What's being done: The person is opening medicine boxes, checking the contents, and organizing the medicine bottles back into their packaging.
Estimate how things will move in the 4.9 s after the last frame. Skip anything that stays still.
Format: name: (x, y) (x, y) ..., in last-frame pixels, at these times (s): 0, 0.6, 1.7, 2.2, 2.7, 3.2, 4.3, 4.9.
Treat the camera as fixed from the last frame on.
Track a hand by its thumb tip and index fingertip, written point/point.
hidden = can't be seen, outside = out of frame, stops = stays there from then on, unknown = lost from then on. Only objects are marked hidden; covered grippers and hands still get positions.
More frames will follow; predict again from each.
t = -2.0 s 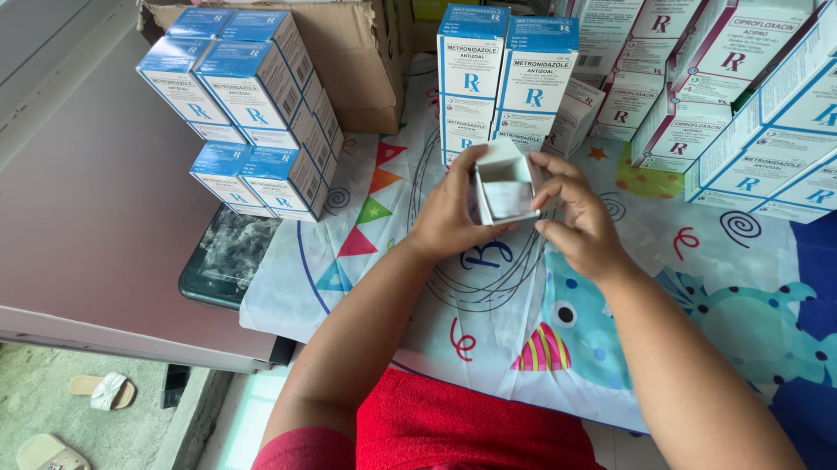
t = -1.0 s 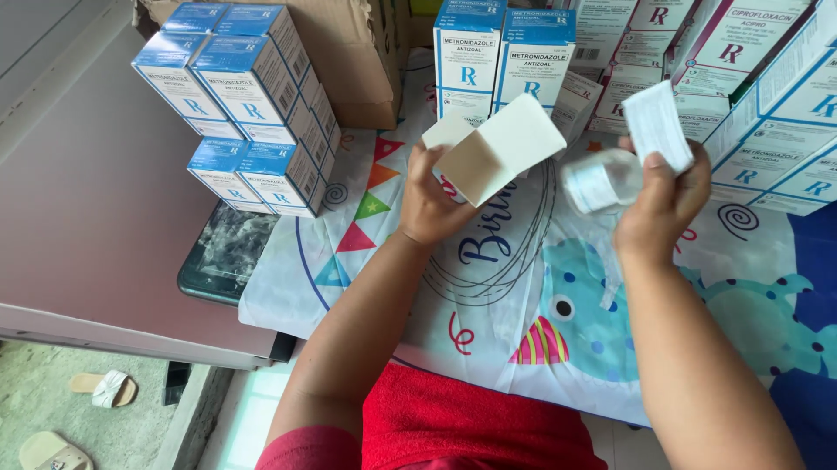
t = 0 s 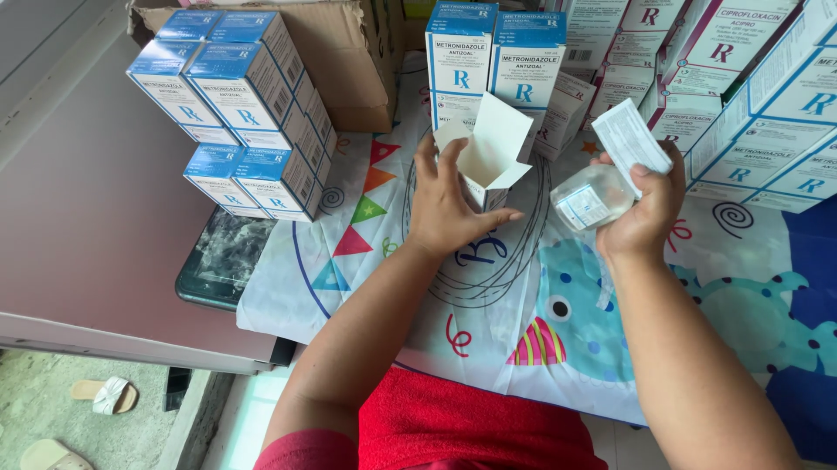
blue and white metronidazole box: (485, 167) (478, 152) (478, 152) (478, 152) (478, 152) (478, 152) (478, 152) (501, 163)
clear medicine bottle: (592, 198) (535, 220) (544, 184) (533, 181) (537, 190) (534, 198) (538, 218) (612, 171)
folded paper leaflet: (630, 141) (567, 166) (513, 203) (507, 201) (510, 204) (506, 209) (535, 216) (629, 170)
left hand: (517, 220)/(461, 137) (533, 243)/(546, 239) (507, 220)/(491, 194) (502, 212)/(486, 184) (512, 222)/(494, 177) (512, 233)/(499, 175) (517, 273)/(496, 163) (474, 202)/(487, 141)
right hand: (643, 174)/(639, 144) (591, 196)/(585, 161) (528, 214)/(570, 155) (521, 220)/(540, 169) (524, 225)/(547, 165) (517, 235)/(529, 170) (515, 234)/(540, 199) (602, 170)/(647, 153)

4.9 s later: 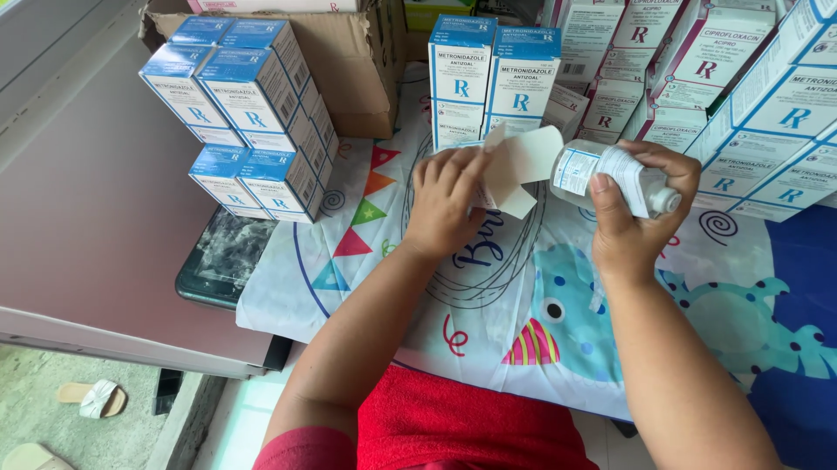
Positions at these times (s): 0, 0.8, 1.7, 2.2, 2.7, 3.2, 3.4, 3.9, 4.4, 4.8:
blue and white metronidazole box: (504, 170) (510, 201) (500, 183) (520, 197) (529, 200) stops
clear medicine bottle: (608, 180) (540, 183) (502, 179) (521, 179) hidden hidden hidden hidden hidden hidden
folded paper leaflet: (624, 179) (537, 196) hidden hidden hidden hidden hidden hidden hidden hidden
left hand: (475, 209)/(488, 150) (516, 233)/(508, 172) (508, 217)/(480, 170) (518, 233)/(482, 167) (518, 230)/(512, 173) (509, 225)/(505, 171) (517, 229)/(503, 161) (519, 228)/(521, 168) (518, 227)/(508, 161) (516, 229)/(518, 162)
right hand: (598, 179)/(642, 164) (517, 210)/(545, 171) (524, 200)/(536, 181) (539, 193)/(582, 150) (553, 184)/(578, 144) (552, 190)/(554, 154) (557, 195)/(533, 171) (549, 185)/(536, 171) (551, 189)/(538, 173) (543, 194)/(535, 175)

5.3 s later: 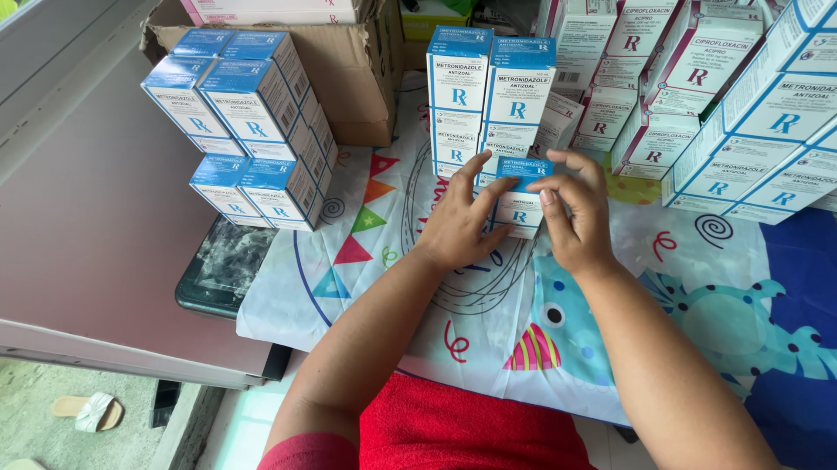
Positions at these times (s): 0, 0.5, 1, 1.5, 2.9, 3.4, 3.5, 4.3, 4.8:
blue and white metronidazole box: (522, 197) (521, 196) (518, 198) (515, 197) (450, 191) (358, 147) (350, 140) (334, 140) (333, 137)
left hand: (506, 231)/(512, 176) (503, 229)/(512, 178) (506, 231)/(509, 174) (502, 232)/(511, 173) (464, 238)/(436, 181) (381, 208)/(362, 170) (384, 215)/(362, 180) (372, 208)/(358, 172) (462, 169)/(457, 122)
right hand: (543, 193)/(534, 185) (534, 193)/(537, 180) (535, 186)/(540, 178) (535, 186)/(540, 182) (468, 253)/(470, 186) (382, 210)/(369, 136) (376, 201)/(357, 130) (372, 194)/(364, 132) (457, 152)/(451, 106)

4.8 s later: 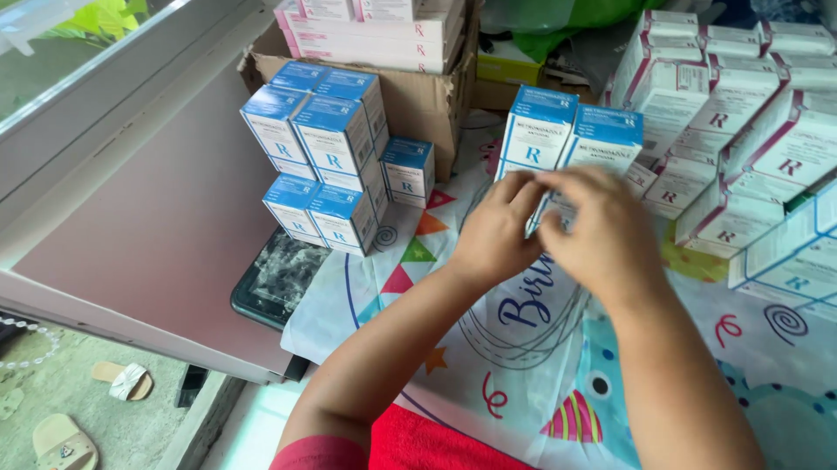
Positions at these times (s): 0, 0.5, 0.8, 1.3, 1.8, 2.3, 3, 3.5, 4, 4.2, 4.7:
blue and white metronidazole box: (602, 146) (611, 188) (580, 270) (570, 281) (580, 279) (582, 274) (566, 264) (582, 277) (584, 281) stops
folded paper leaflet: hidden hidden hidden hidden hidden hidden (568, 261) (585, 284) (594, 280) (598, 278) (607, 274)
left hand: (546, 226)/(549, 181) (597, 251)/(584, 188) (567, 315)/(570, 240) (558, 310)/(590, 254) (565, 307)/(598, 256) (563, 307)/(573, 249) (556, 292)/(546, 238) (564, 307)/(573, 233) (577, 289)/(602, 252) (571, 287)/(597, 245) (574, 286)/(594, 236)
right hand: (547, 211)/(549, 166) (602, 228)/(675, 170) (623, 265)/(627, 255) (608, 301)/(605, 254) (610, 296)/(611, 252) (653, 251)/(684, 225) (601, 292)/(603, 291) (595, 305)/(596, 258) (584, 302)/(592, 276) (590, 294)/(595, 269) (601, 291)/(623, 260)

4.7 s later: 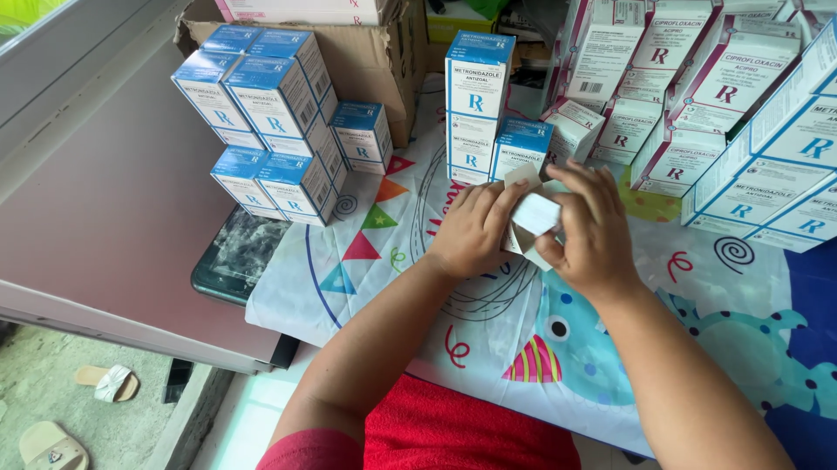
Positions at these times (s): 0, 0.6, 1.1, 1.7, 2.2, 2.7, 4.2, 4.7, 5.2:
blue and white metronidazole box: (523, 222) (494, 176) (517, 181) (514, 168) stops
clear medicine bottle: hidden (568, 185) (575, 223) (560, 238) (562, 246) (546, 223) (543, 231) stops
folded paper leaflet: (536, 214) (625, 168) (626, 179) (618, 186) (606, 184) (593, 189) (597, 187) (550, 204) (523, 223)
left hand: (514, 232)/(522, 179) (503, 215)/(464, 153) (529, 232)/(470, 152) (549, 277)/(546, 216) (536, 256)/(572, 247) (523, 238)/(552, 222) (531, 259)/(531, 225) (524, 261)/(535, 235) (522, 252)/(542, 227)
right hand: (531, 231)/(551, 200) (603, 198)/(623, 177) (607, 185)/(606, 173) (595, 198)/(591, 194) (610, 211)/(580, 177) (592, 199)/(578, 181) (631, 179)/(615, 174) (574, 212)/(579, 192) (548, 234)/(572, 193)

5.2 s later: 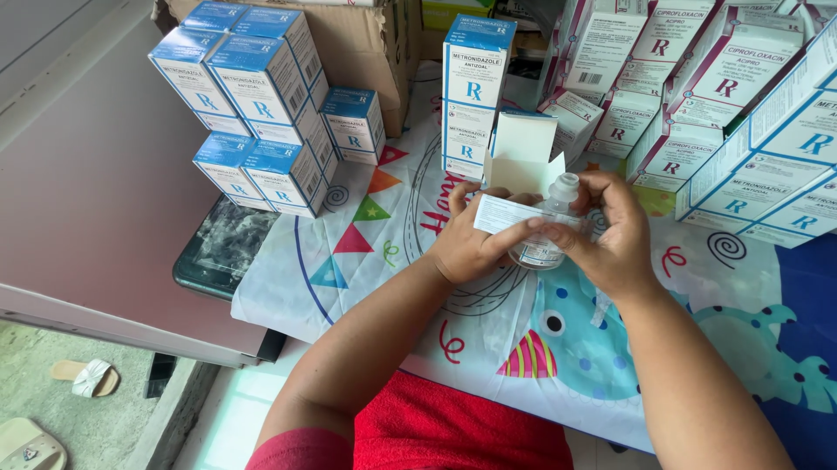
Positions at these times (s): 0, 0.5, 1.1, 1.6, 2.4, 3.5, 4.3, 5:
clear medicine bottle: (543, 231) (531, 212) (531, 216) (526, 215) (538, 227) (542, 225) stops
folded paper leaflet: (521, 218) (511, 208) (514, 209) (510, 205) (529, 207) (533, 198) (529, 206) (530, 211)
left hand: (518, 248)/(541, 222) (514, 232)/(513, 195) (515, 233)/(515, 200) (513, 229)/(512, 198) (521, 244)/(530, 201) (518, 249)/(534, 220) (514, 243)/(532, 235) (515, 238)/(536, 233)
right hand: (547, 230)/(572, 188) (580, 205)/(603, 173) (539, 229)/(554, 185) (547, 233)/(551, 188) (552, 236)/(558, 196) (562, 222)/(556, 200) (559, 233)/(555, 195) (545, 231)/(551, 191)

